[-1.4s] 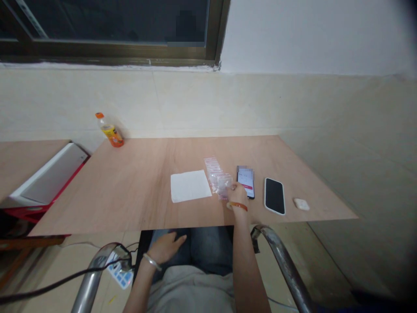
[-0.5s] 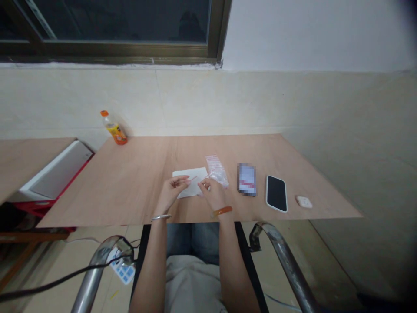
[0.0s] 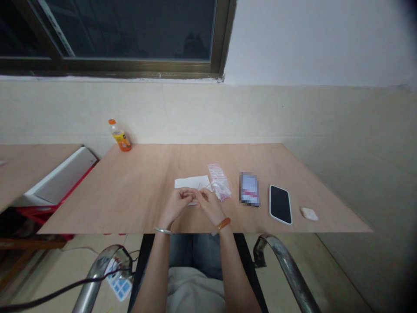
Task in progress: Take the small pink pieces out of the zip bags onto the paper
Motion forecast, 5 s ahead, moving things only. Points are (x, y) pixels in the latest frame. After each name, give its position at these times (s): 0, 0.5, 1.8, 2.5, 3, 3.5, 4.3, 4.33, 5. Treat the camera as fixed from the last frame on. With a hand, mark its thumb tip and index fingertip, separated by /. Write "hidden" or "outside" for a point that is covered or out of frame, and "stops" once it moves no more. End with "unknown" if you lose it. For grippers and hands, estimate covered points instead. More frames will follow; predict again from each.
left hand: (197, 197)/(200, 195) (199, 194)/(199, 187) (200, 190)/(200, 198) (191, 189)/(191, 196) (191, 193)/(196, 190) (191, 196)/(199, 186) (197, 196)/(199, 197) (196, 196)/(198, 196) (189, 195)/(194, 189)
right hand: (195, 191)/(196, 199) (197, 189)/(197, 192) (202, 188)/(201, 195) (200, 191)/(201, 197) (197, 191)/(195, 197) (199, 183)/(190, 194) (199, 182)/(190, 185) (199, 183)/(190, 185) (194, 185)/(186, 188)

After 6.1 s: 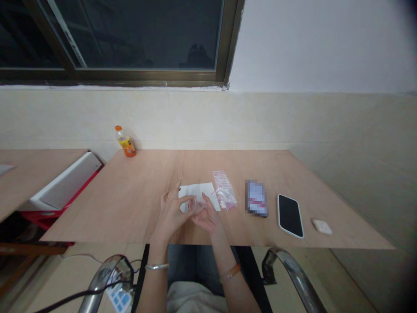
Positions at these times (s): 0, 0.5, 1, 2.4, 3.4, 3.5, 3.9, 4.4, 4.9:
small clear zip bag: (195, 205) (197, 202) (203, 194) (193, 194) (171, 188) (170, 188) (169, 194) (166, 191) (165, 192)
left hand: (193, 208)/(195, 198) (192, 201)/(194, 195) (194, 208)/(191, 194) (189, 196)/(188, 190) (167, 193)/(169, 198) (166, 193)/(168, 199) (165, 199)/(158, 194) (171, 206)/(167, 197) (175, 208)/(175, 202)
right hand: (200, 194)/(194, 196) (199, 197)/(194, 196) (199, 197)/(206, 189) (190, 200)/(195, 190) (181, 184)/(180, 185) stops

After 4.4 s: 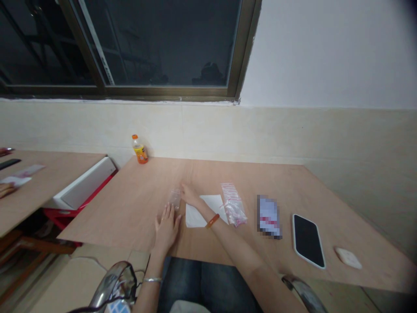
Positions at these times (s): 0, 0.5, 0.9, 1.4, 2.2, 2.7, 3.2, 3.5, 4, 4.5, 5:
small clear zip bag: hidden hidden hidden hidden (237, 214) (234, 215) (231, 216) (221, 221) (215, 225) stops
bunch of small pink pieces: hidden hidden hidden hidden hidden hidden (233, 228) (229, 235) (221, 237) hidden hidden
left hand: (178, 216)/(174, 206) (182, 218)/(182, 212) (178, 218)/(181, 216) (177, 218)/(181, 218) (178, 210)/(180, 211) (202, 216)/(198, 203) (206, 209)/(204, 200) (213, 220)/(210, 228) (210, 221)/(206, 232) (215, 221)/(211, 231) (217, 223)/(210, 231)

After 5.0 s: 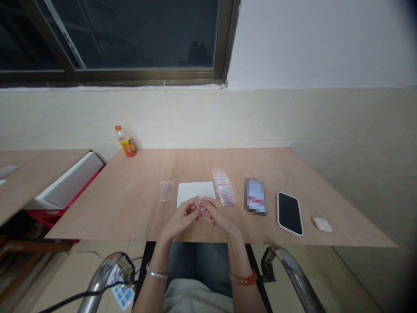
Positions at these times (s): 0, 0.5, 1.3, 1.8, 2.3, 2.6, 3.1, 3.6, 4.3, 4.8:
small clear zip bag: (201, 208) (201, 206) (197, 207) (190, 206) (191, 207) (193, 207) (197, 207) (197, 203) (196, 202) (193, 203)
left hand: (206, 207)/(200, 215) (203, 205)/(201, 213) (197, 203)/(195, 213) (191, 201)/(189, 211) (193, 202)/(191, 212) (194, 201)/(195, 211) (197, 201)/(197, 212) (197, 197)/(196, 207) (195, 197)/(194, 208) (192, 198)/(191, 207)

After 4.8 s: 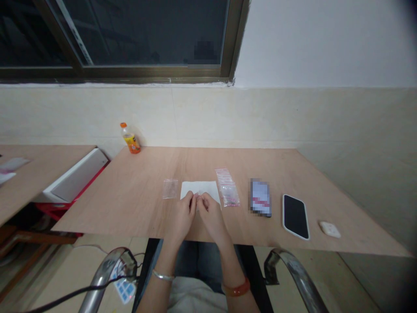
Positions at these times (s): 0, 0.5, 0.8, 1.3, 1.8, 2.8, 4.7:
small clear zip bag: (197, 202) (199, 204) (198, 204) (199, 204) (193, 194) (204, 196) (219, 197)
left hand: (196, 197)/(195, 206) (194, 205)/(192, 207) (192, 203)/(197, 202) (198, 203)/(197, 208) (185, 194)/(190, 190) (188, 193)/(196, 189) (184, 199)/(189, 197)
right hand: (199, 197)/(200, 207) (204, 200)/(208, 208) (204, 203)/(206, 209) (202, 198)/(207, 207) (188, 207)/(185, 204) (190, 197)/(198, 186) (220, 188)/(223, 185)

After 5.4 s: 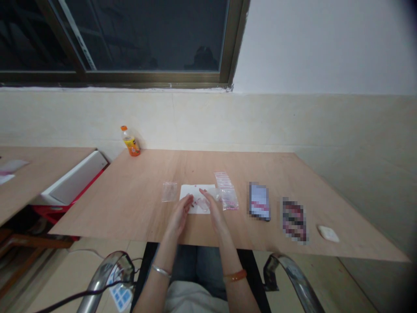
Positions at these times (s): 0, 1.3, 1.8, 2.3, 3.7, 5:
small clear zip bag: (201, 203) (168, 187) (166, 187) (168, 188) (170, 190) (163, 190)
left hand: (188, 197)/(191, 196) (175, 196)/(171, 185) (159, 191)/(162, 188) (166, 184)/(169, 179) (172, 191)/(174, 184) unknown
right hand: (206, 194)/(201, 190) (192, 173)/(193, 169) (230, 205)/(224, 202) (169, 200)/(169, 189) (171, 201)/(166, 198) (225, 193)/(224, 193)

